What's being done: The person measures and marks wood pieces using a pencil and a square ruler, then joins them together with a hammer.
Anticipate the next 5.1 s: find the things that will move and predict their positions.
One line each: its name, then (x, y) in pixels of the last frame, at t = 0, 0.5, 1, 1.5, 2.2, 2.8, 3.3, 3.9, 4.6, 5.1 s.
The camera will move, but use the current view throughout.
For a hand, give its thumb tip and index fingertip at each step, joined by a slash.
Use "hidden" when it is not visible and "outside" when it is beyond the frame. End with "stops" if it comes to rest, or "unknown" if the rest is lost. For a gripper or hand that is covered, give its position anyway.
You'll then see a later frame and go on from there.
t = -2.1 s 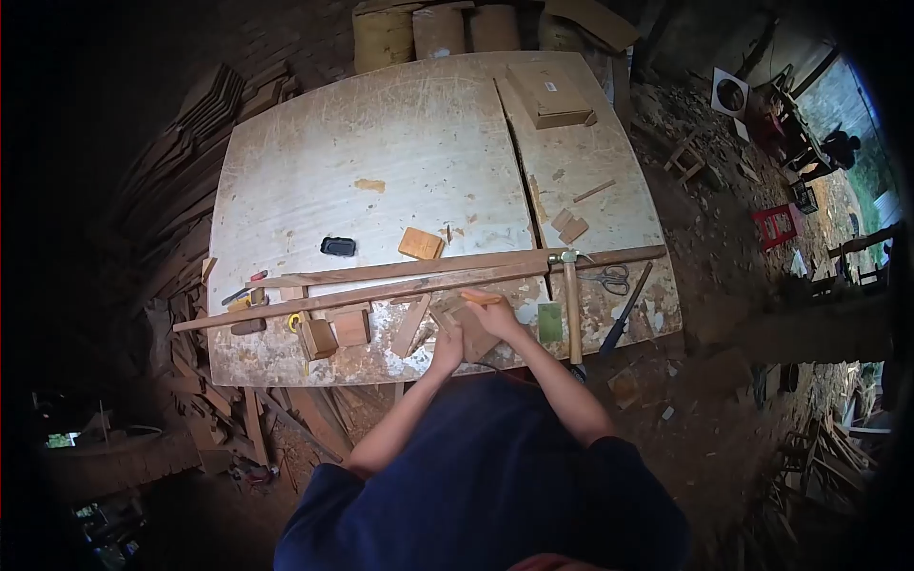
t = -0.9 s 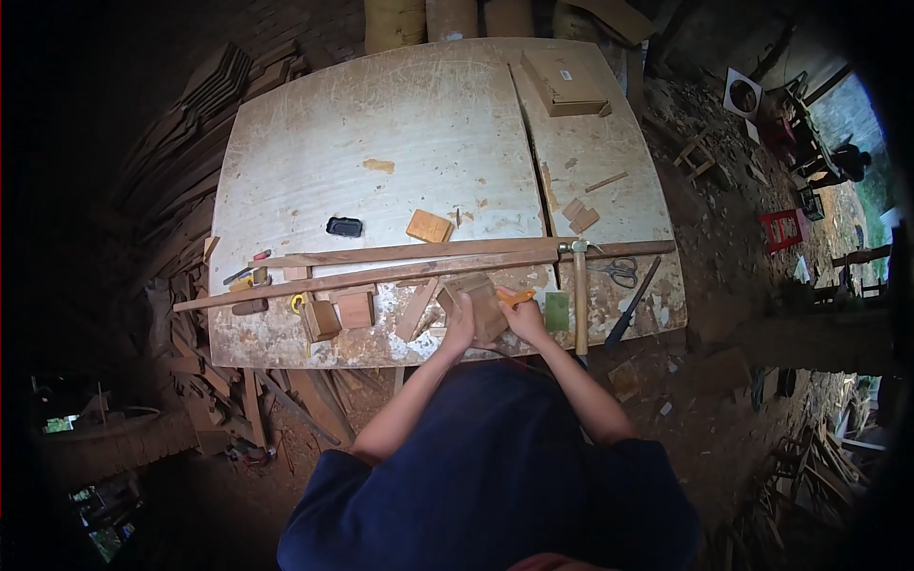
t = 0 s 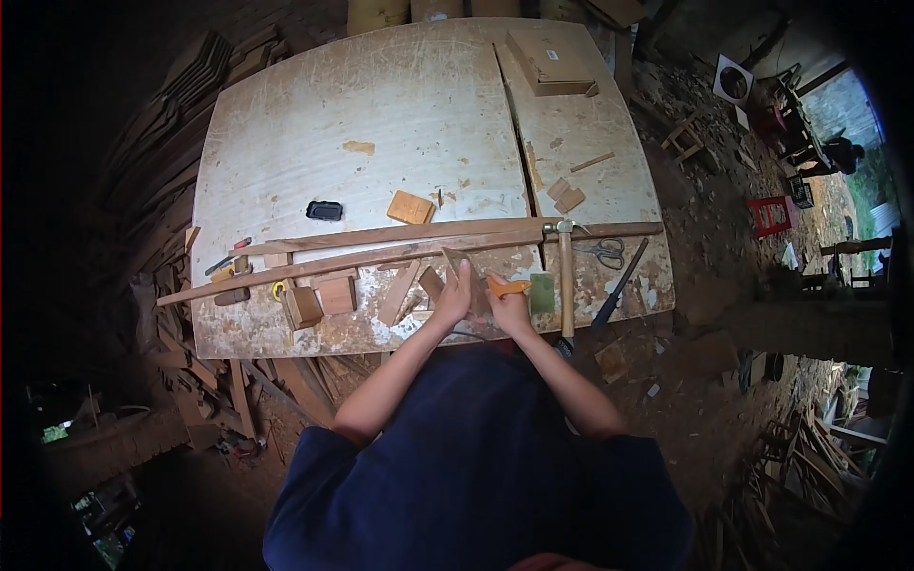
orange-handled paintbrush: (504, 287) (487, 266) (482, 268) (503, 285) (509, 246) (540, 252) stops
green sandpaper piece: (543, 293) (543, 293) (543, 293) (543, 293) (543, 293) (543, 293) (543, 288) (523, 277) (474, 269) (479, 260)
left hand: (465, 258)/(460, 259) (458, 266)/(450, 265) (459, 265)/(456, 266) (466, 263)/(457, 265) (472, 265)/(458, 267) (455, 274)/(450, 274) (473, 294)/(463, 281) (479, 274)/(468, 261) (447, 264)/(459, 262) (442, 268)/(455, 269)
right hand: (487, 291)/(486, 272) (465, 268)/(461, 248) (471, 273)/(466, 257) (487, 290)/(488, 273) (492, 250)/(494, 238) (547, 304)/(545, 308) (537, 311)/(536, 295) (522, 280)/(517, 279) (468, 282)/(463, 263) (468, 272)/(461, 258)

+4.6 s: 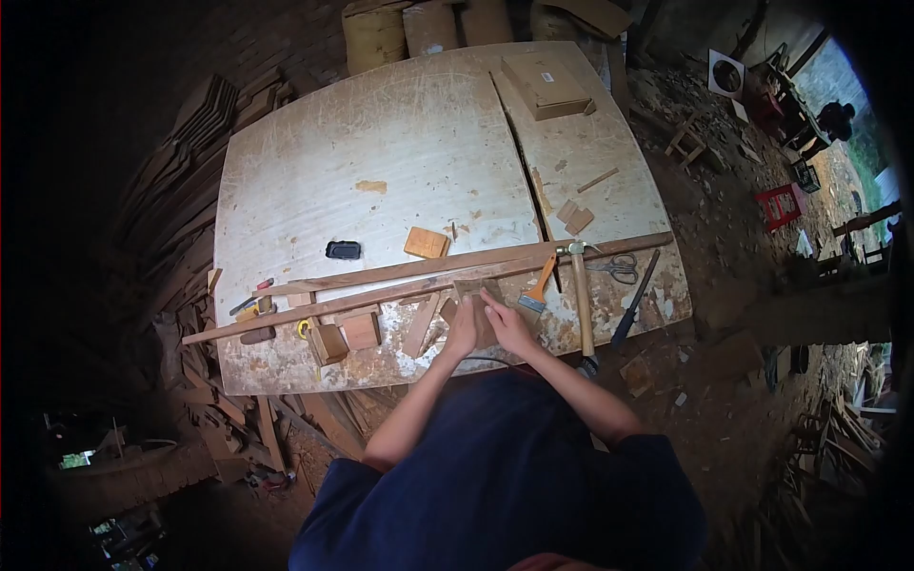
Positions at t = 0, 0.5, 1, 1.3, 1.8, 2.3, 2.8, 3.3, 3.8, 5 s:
flat wooden box: (476, 311) (478, 316) (494, 305) (505, 309) (498, 295) (506, 314) (517, 306) (509, 310) (516, 318) (500, 281)
green sandpaper piece: (490, 298) (494, 289) (473, 279) (495, 271) (485, 287) (527, 281) (539, 278) (522, 287) (542, 283) (508, 286)
left hand: (465, 295)/(477, 293) (460, 299)/(473, 300) (455, 301)/(473, 297) (459, 306)/(479, 298) (460, 300)/(475, 295) (489, 306)/(499, 299) (501, 309)/(506, 301) (483, 299)/(501, 297) (492, 303)/(505, 302) (455, 284)/(474, 283)
right hand: (486, 311)/(480, 293) (486, 301)/(477, 288) (484, 313)/(467, 292) (497, 299)/(485, 277) (486, 319)/(476, 296) (512, 298)/(511, 279) (535, 290)/(532, 276) (513, 313)/(512, 291) (535, 297)/(534, 277) (484, 337)/(489, 284)

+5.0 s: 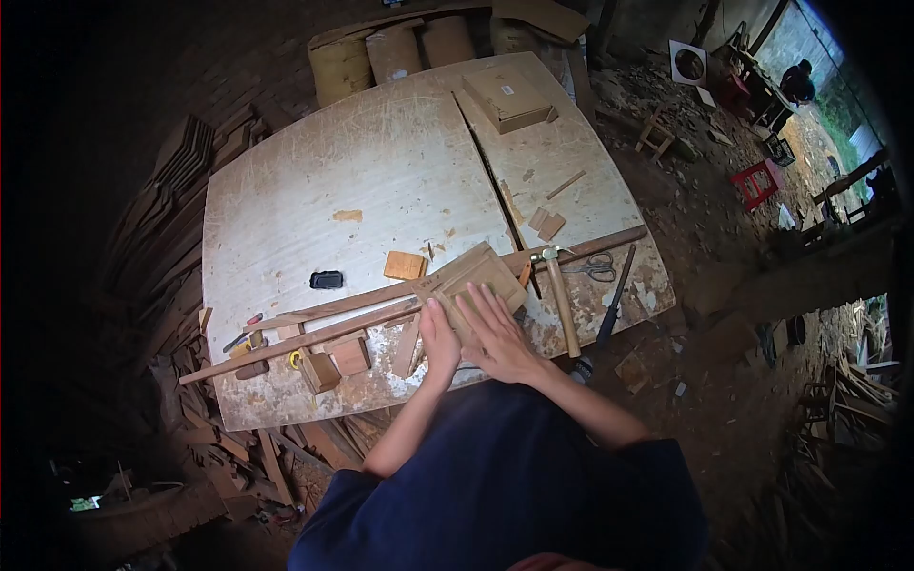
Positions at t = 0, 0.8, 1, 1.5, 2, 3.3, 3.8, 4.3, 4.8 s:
flat wooden box: (473, 293) (470, 278) (482, 292) (484, 308) (488, 315) (465, 297) (473, 298) (480, 314) (484, 305)
green sandpaper piece: (478, 295) (499, 277) (503, 276) (490, 282) (468, 292) (481, 311) (495, 267) (493, 276) (466, 292)
left hand: (430, 300)/(449, 297) (427, 286)/(447, 287) (438, 289)/(455, 295) (447, 298)/(462, 306) (442, 302)/(460, 313) (402, 290)/(429, 287) (429, 294)/(450, 296) (444, 303)/(459, 316) (440, 300)/(455, 313)
right hand: (463, 347)/(461, 296) (480, 326)/(491, 277) (489, 318)/(493, 269) (485, 322)/(481, 283) (475, 337)/(463, 299) (498, 334)/(472, 306) (478, 308)/(477, 266) (483, 297)/(483, 273) (469, 310)/(461, 285)

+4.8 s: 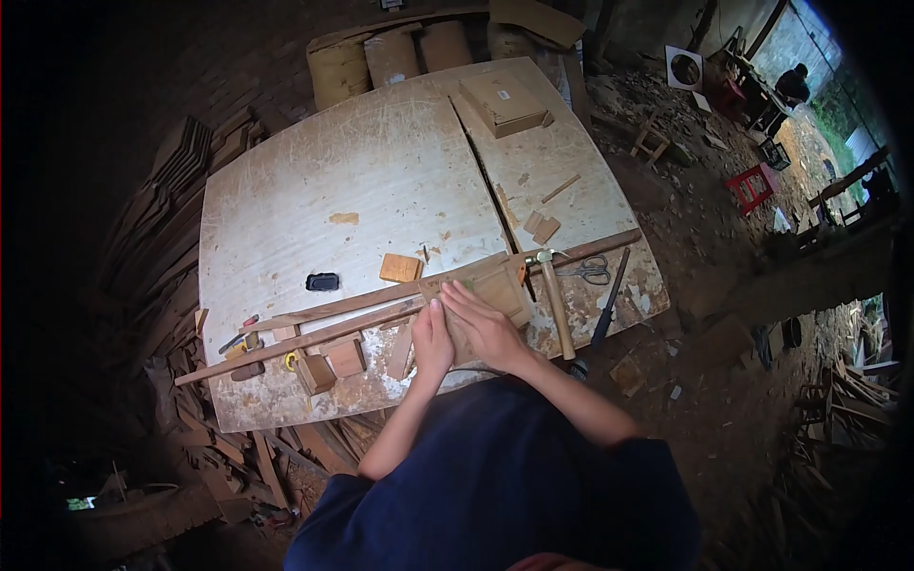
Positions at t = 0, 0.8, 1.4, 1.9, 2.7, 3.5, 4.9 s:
flat wooden box: (478, 305) (462, 289) (437, 280) (449, 296) (475, 326) (482, 323) (470, 322)
green sandpaper piece: (461, 293) (444, 294) (432, 303) (468, 275) (491, 282) (503, 285) (471, 275)
left hand: (435, 300)/(450, 313) (410, 298)/(428, 307) (390, 298)/(410, 305) (420, 303)/(433, 305) (455, 315)/(460, 327) (461, 316)/(457, 323) (450, 313)/(449, 323)
right hand: (464, 310)/(456, 286) (443, 328)/(432, 296) (431, 343)/(419, 310) (459, 294)/(457, 263) (484, 294)/(479, 274) (501, 285)/(488, 280) (481, 293)/(470, 274)

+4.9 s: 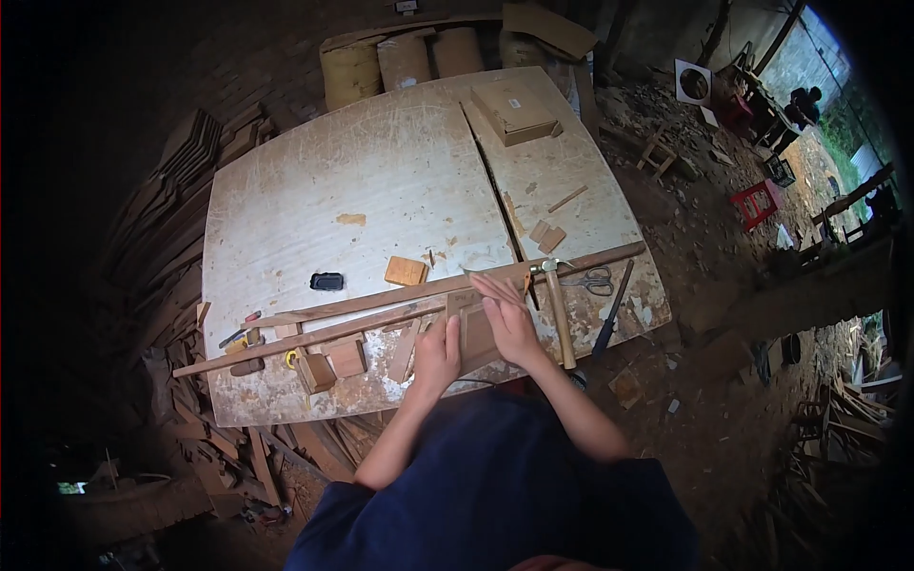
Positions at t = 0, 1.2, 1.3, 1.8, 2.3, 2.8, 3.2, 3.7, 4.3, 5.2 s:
flat wooden box: (476, 327) (490, 339) (491, 338) (481, 339) (486, 335) (483, 334) (488, 332) (485, 332) stops
green sandpaper piece: (478, 280) (509, 319) (514, 305) (497, 302) (514, 302) (504, 294) (517, 306) (509, 297) stops
left hand: (456, 317)/(454, 327) (493, 342)/(484, 321) (498, 339)/(489, 315) (499, 336)/(487, 319) (493, 333)/(479, 323) (495, 329)/(481, 319) (496, 331)/(480, 321) (497, 329)/(481, 318) stops
right hand: (487, 298)/(477, 280) (509, 324)/(502, 316) (520, 309)/(513, 301) (504, 317)/(500, 295) (512, 310)/(508, 295) (508, 310)/(501, 289) (516, 310)/(510, 303) (513, 307)/(507, 291) (519, 301)/(512, 286) (518, 301)/(511, 296)

